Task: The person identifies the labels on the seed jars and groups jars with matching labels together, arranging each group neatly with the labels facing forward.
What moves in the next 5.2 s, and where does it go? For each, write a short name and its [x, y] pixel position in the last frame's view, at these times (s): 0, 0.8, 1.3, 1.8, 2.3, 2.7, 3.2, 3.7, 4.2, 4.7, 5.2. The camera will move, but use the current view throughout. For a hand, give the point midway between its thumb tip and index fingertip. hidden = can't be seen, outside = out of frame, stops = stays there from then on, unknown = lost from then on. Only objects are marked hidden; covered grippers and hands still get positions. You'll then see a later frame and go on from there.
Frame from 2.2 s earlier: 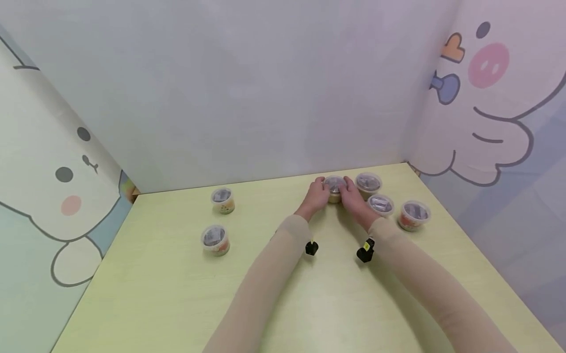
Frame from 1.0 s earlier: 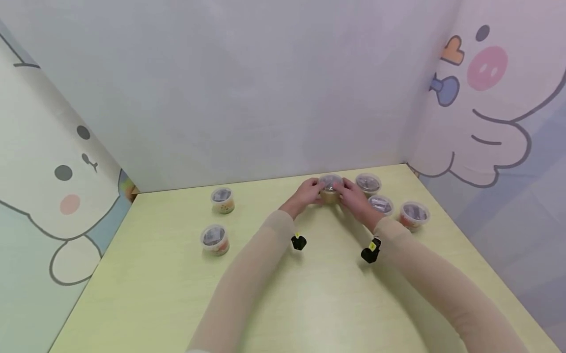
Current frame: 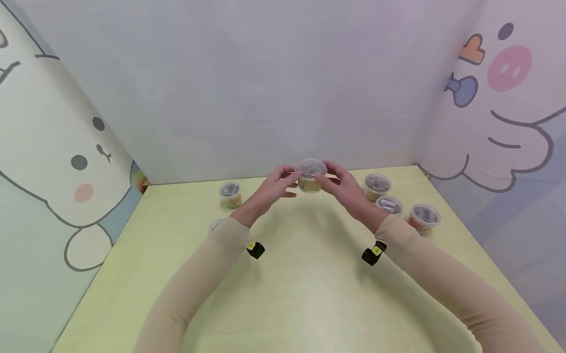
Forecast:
seed jar with yellow label: [310, 175] [294, 183] [291, 184] [290, 186] [288, 185] [286, 187] [285, 186] [284, 186] [282, 186] [273, 176] [261, 178]
left hand: [300, 172] [281, 179] [279, 180] [279, 180] [278, 180] [280, 182] [278, 180] [276, 179] [274, 178] [264, 173] [252, 179]
right hand: [319, 169] [304, 175] [301, 175] [301, 175] [299, 175] [294, 178] [294, 176] [294, 176] [292, 175] [281, 166] [265, 171]

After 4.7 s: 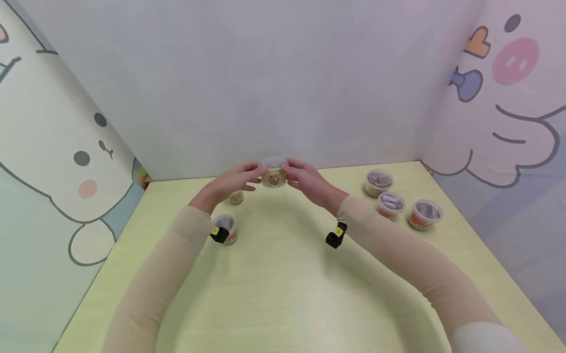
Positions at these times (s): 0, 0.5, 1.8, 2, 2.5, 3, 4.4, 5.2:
seed jar with yellow label: [274, 173] [262, 174] [258, 188] stops
left hand: [266, 169] [253, 175] [250, 190] [248, 187] [247, 186] [248, 181] [362, 195] [387, 202]
right hand: [282, 162] [267, 167] [263, 181] [263, 181] [264, 182] [276, 181] [388, 194] [399, 205]

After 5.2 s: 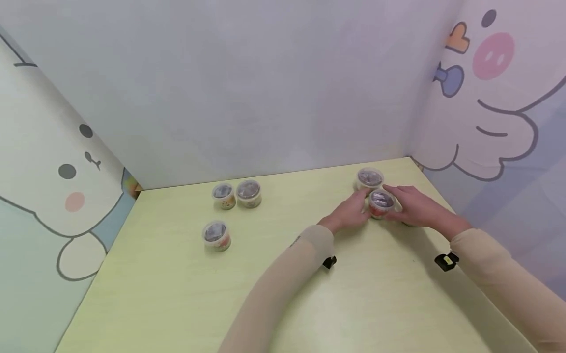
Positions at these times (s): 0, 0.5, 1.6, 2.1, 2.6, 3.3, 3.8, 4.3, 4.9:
seed jar with red label: [381, 203] [380, 204] [370, 195] [348, 187] [320, 180] [302, 186] [295, 196] stops
left hand: [376, 200] [377, 198] [367, 191] [342, 182] [313, 175] [297, 184] [289, 193] stops
right hand: [389, 203] [387, 204] [376, 194] [355, 178] [330, 173] [314, 182] [306, 192] stops

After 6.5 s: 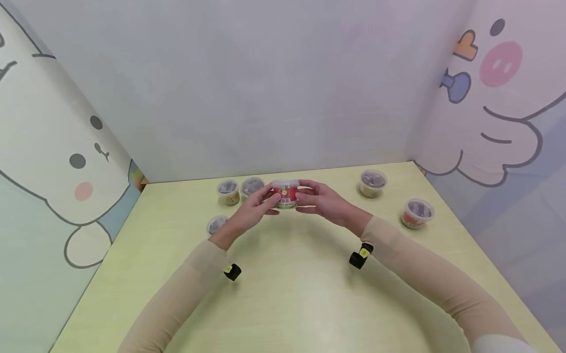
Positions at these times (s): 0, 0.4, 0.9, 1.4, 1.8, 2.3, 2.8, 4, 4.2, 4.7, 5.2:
seed jar with red label: [285, 194] [282, 195] [277, 197] [265, 203] [257, 211] [250, 219] [247, 225] [245, 226] [245, 226] [249, 228] [249, 228]
left hand: [279, 189] [275, 190] [268, 193] [257, 202] [253, 213] [242, 220] [238, 224] [236, 225] [236, 225] [248, 216] [316, 208]
right hand: [296, 189] [293, 191] [288, 193] [270, 200] [256, 208] [249, 218] [247, 224] [246, 224] [246, 224] [276, 214] [353, 200]

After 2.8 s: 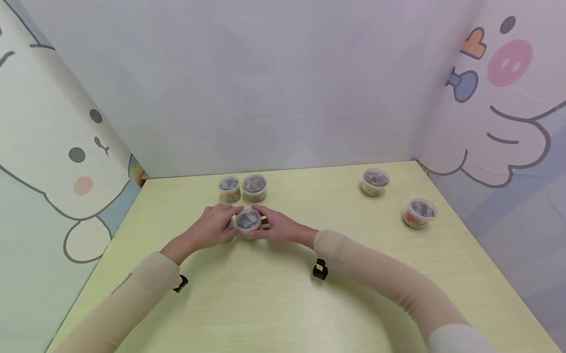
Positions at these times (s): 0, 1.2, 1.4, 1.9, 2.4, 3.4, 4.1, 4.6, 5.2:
left hand: [239, 222] [237, 223] [237, 223] [249, 214] [319, 207] [415, 211] [417, 212] [420, 217] [419, 217]
right hand: [249, 221] [247, 222] [248, 221] [278, 212] [357, 199] [440, 212] [434, 215] [431, 216] [429, 215]

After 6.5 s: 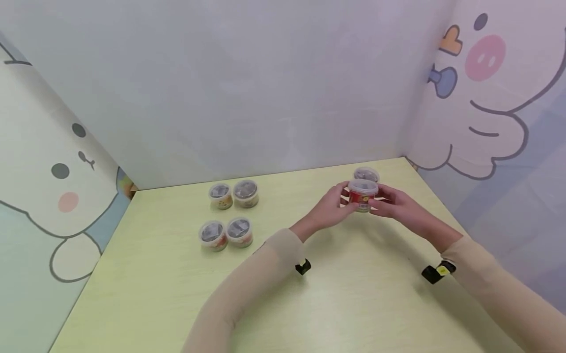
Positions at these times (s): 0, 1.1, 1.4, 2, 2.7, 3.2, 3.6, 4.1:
seed jar with red label: [362, 195] [299, 194] [292, 196] [286, 198] [277, 210] [272, 212] [270, 215] [267, 220]
left hand: [360, 195] [293, 192] [285, 195] [277, 196] [270, 210] [266, 211] [263, 215] [260, 219]
right hand: [370, 195] [308, 190] [301, 192] [295, 194] [284, 205] [277, 206] [274, 211] [271, 216]

